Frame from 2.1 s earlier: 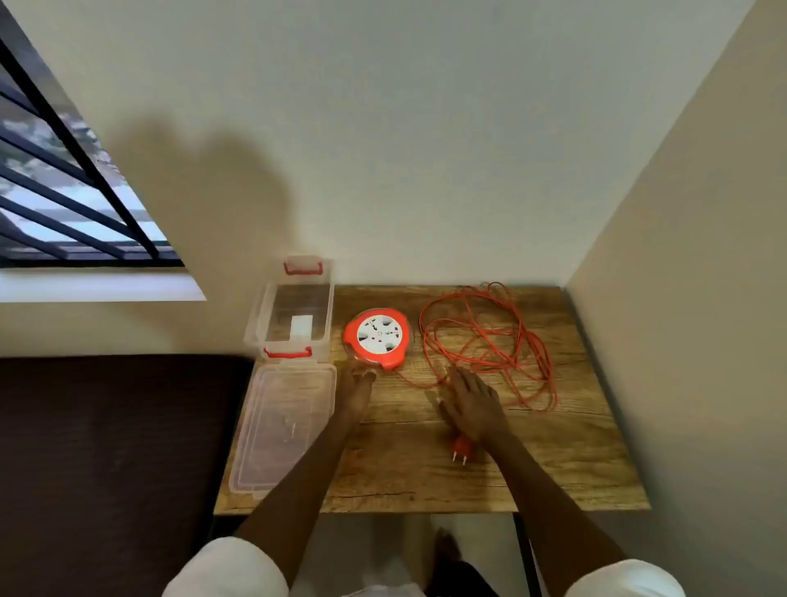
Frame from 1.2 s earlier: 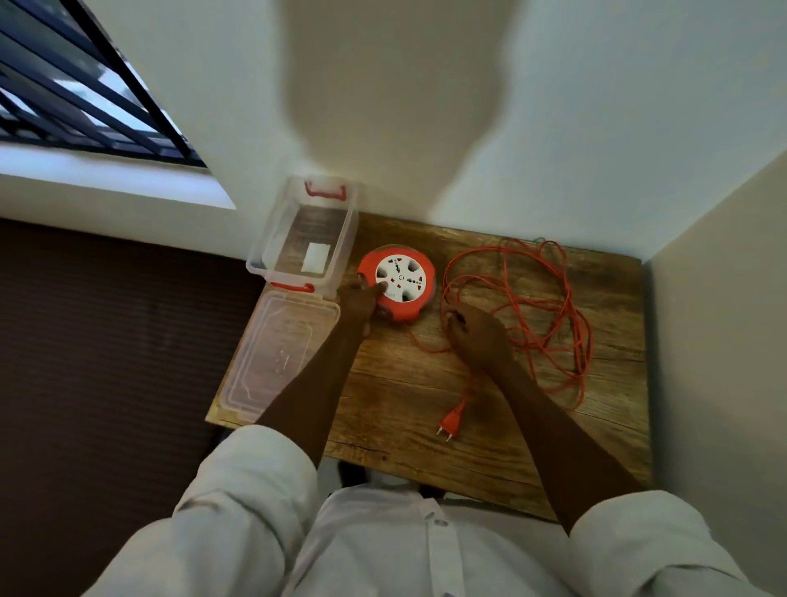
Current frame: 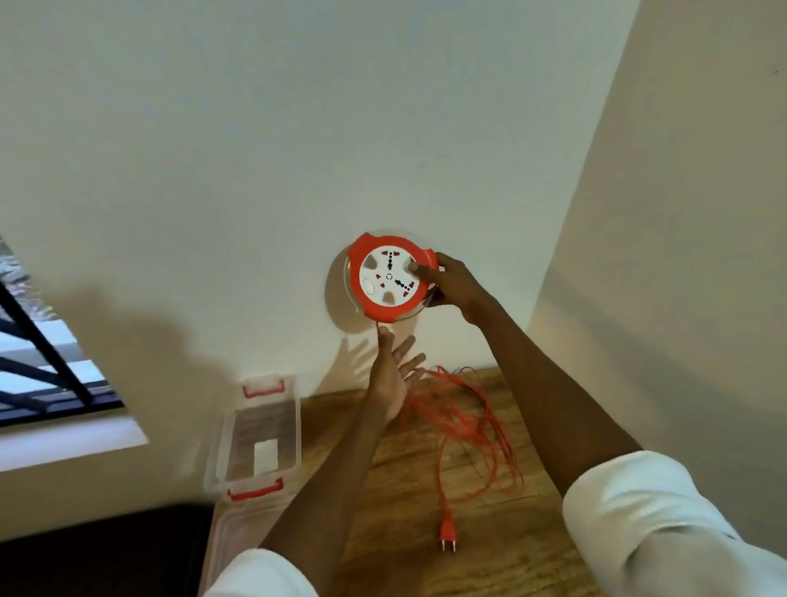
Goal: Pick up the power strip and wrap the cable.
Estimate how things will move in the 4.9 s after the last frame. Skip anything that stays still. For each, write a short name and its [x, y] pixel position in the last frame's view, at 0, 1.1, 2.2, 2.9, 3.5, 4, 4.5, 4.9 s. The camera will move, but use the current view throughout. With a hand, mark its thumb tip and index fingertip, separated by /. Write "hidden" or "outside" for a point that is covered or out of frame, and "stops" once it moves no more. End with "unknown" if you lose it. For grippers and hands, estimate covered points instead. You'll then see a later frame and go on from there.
round orange and white power strip reel: [390, 277] [434, 285] [451, 300] [443, 319] [456, 286] [445, 302] [441, 312] [448, 287]
orange cable with plug: [467, 431] [463, 437] [474, 432] [471, 429] [485, 429] stops
left hand: [389, 331]/[404, 332] [419, 275]/[406, 267] [441, 315]/[427, 307] [429, 306]/[417, 302] [449, 305]/[431, 297] [433, 309]/[419, 300] [427, 303]/[418, 298] [439, 305]/[427, 298]
right hand: [409, 263]/[413, 264] [449, 296]/[435, 267] [451, 291]/[455, 305] [471, 338]/[434, 316] [450, 281]/[466, 271] [462, 307]/[462, 306] [457, 326]/[426, 306] [441, 281]/[455, 273]

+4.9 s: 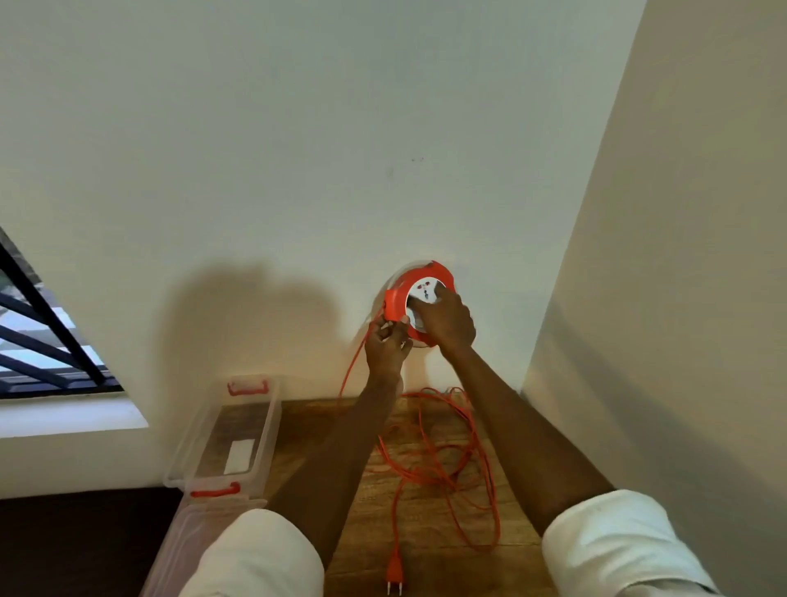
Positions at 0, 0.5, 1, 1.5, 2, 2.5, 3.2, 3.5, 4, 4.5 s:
round orange and white power strip reel: [419, 302] [411, 307] [399, 314] [412, 323] [393, 328] [411, 328] [397, 344] [399, 347] [413, 346] [427, 343]
orange cable with plug: [434, 468] [434, 470] [433, 464] [436, 469] [394, 466] [362, 467] [370, 438] [348, 413] [372, 413] [378, 414]
left hand: [405, 321]/[397, 312] [388, 315]/[382, 302] [378, 294]/[378, 292] [399, 335]/[385, 326] [366, 323]/[367, 321] [393, 307]/[393, 303] [372, 354]/[365, 345] [375, 333]/[376, 329] [392, 339]/[384, 335] [360, 341]/[365, 348]
right hand: [410, 294]/[434, 286] [421, 310]/[425, 319] [423, 324]/[392, 304] [404, 307]/[424, 314] [428, 341]/[411, 322] [419, 351]/[397, 315] [422, 341]/[424, 339] [419, 364]/[393, 338] [415, 360]/[402, 328] [432, 365]/[420, 333]

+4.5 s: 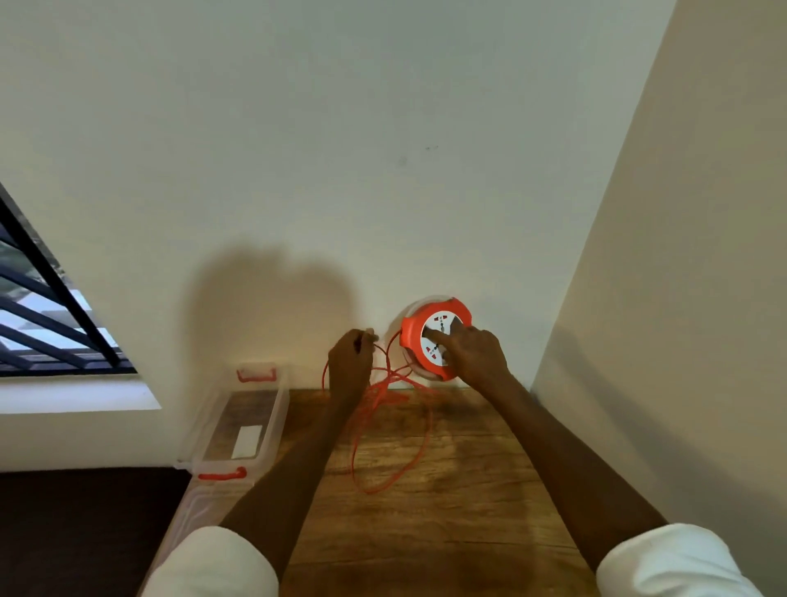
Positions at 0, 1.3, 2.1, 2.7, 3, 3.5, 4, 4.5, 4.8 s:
round orange and white power strip reel: [435, 337] [428, 338] [420, 344] [397, 320] [377, 294] [372, 288] [352, 310] [359, 330] [352, 334]
orange cable with plug: [384, 406] [409, 431] [391, 417] [395, 420] [390, 416] [381, 426] [375, 447] [386, 451] [378, 452]
left hand: [368, 333]/[373, 340] [413, 294]/[418, 291] [417, 314]/[409, 300] [370, 300]/[358, 291] [348, 293]/[336, 283] [342, 290]/[337, 284] [323, 309]/[312, 303] [334, 327]/[320, 319] [325, 333]/[310, 325]
right hand: [440, 360]/[428, 327] [468, 378]/[430, 352] [419, 297]/[418, 291] [451, 319]/[451, 327] [449, 348]/[450, 348] [395, 388]/[384, 371] [410, 386]/[403, 384] [414, 394]/[411, 388] [400, 417]/[394, 408]

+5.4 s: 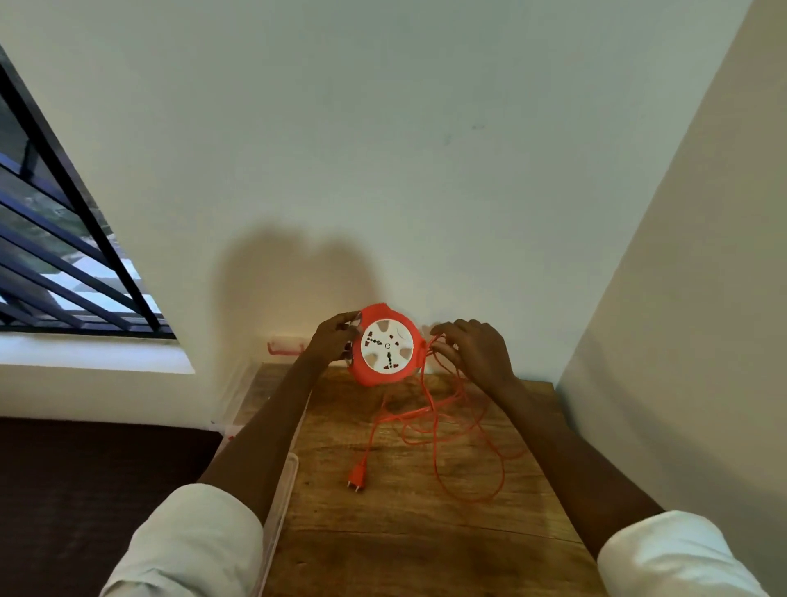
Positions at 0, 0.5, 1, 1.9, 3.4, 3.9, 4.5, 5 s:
round orange and white power strip reel: [387, 346] [428, 369] [442, 372] [479, 314] [447, 370] [426, 388] [407, 388] [402, 394]
orange cable with plug: [433, 421] [439, 449] [437, 451] [414, 443] [412, 432] [414, 435] [406, 440] [399, 448]
left hand: [360, 331]/[360, 316] [402, 350]/[407, 334] [417, 323]/[424, 329] [359, 377]/[365, 377] [399, 383]/[401, 380] [389, 364]/[379, 360] [393, 366]/[396, 343] [395, 372]/[381, 365]
right hand: [434, 345]/[437, 333] [421, 349]/[423, 317] [426, 356]/[429, 330] [497, 295]/[511, 284] [447, 355]/[440, 328] [424, 372]/[414, 349] [405, 367]/[404, 336] [400, 368]/[389, 348]

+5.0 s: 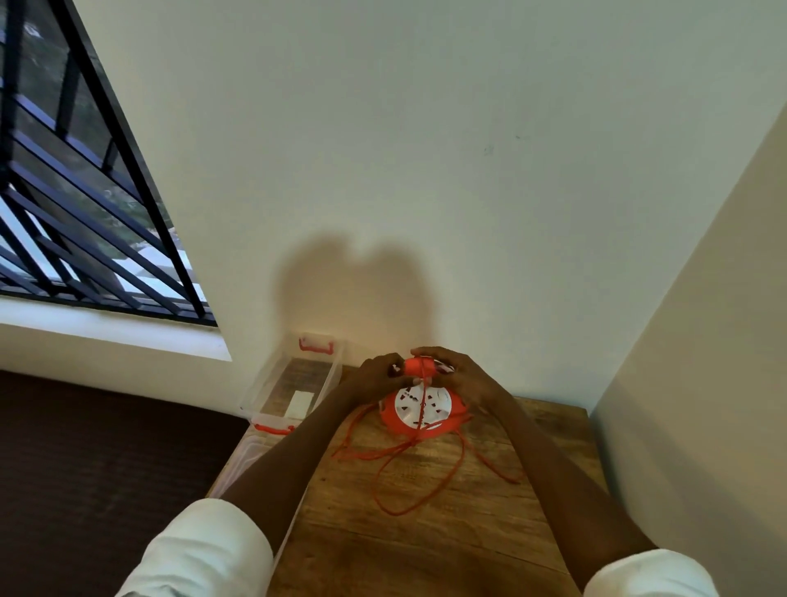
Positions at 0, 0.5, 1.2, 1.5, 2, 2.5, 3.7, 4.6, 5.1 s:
round orange and white power strip reel: [423, 401] [385, 369] [389, 379] [403, 401] [384, 420] [377, 432] [384, 384] [334, 402] [353, 404]
orange cable with plug: [416, 455] [426, 442] [427, 461] [427, 476] [433, 489] [423, 500] [424, 495] [399, 502] [387, 502]
left hand: [418, 379]/[406, 370] [377, 335]/[366, 352] [354, 355]/[363, 375] [374, 374]/[380, 392] [354, 400]/[360, 414] [345, 414]/[350, 422] [350, 391]/[366, 393] [297, 392]/[316, 399] [314, 391]/[330, 394]
right hand: [424, 375]/[414, 354] [460, 369]/[460, 364] [460, 405]/[443, 394] [473, 416]/[459, 413] [489, 486]/[479, 486] [446, 525]/[443, 518] [441, 571]/[452, 549] [426, 458]/[421, 427] [469, 530]/[464, 496]

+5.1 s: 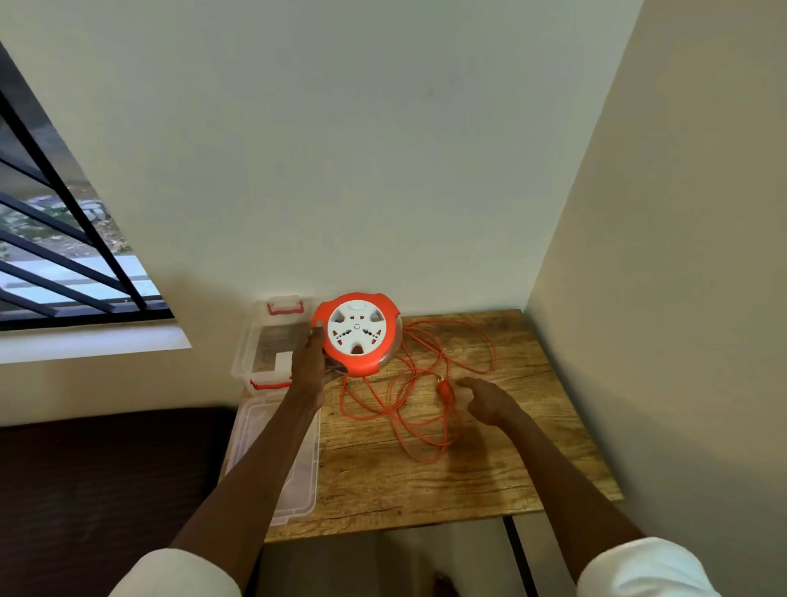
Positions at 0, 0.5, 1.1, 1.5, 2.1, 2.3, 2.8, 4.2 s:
round orange and white power strip reel: [358, 331] [386, 296] [417, 223] [440, 251] [431, 214] [418, 213] [395, 247] [421, 234]
orange cable with plug: [412, 394] [412, 394] [410, 383] [410, 385] [409, 386] [407, 386] [408, 381] [411, 374]
left hand: [323, 326]/[333, 330] [348, 264]/[358, 280] [376, 291]/[380, 291] [375, 291]/[335, 274] [398, 228]/[354, 197] [387, 215]/[367, 196] [375, 214]/[376, 203] [397, 236]/[385, 225]
right hand: [470, 400]/[458, 382] [405, 273]/[403, 266] [445, 225]/[450, 226] [470, 254]/[471, 256] [457, 233]/[455, 226] [441, 229]/[451, 217] [451, 253]/[408, 245] [449, 232]/[451, 237]

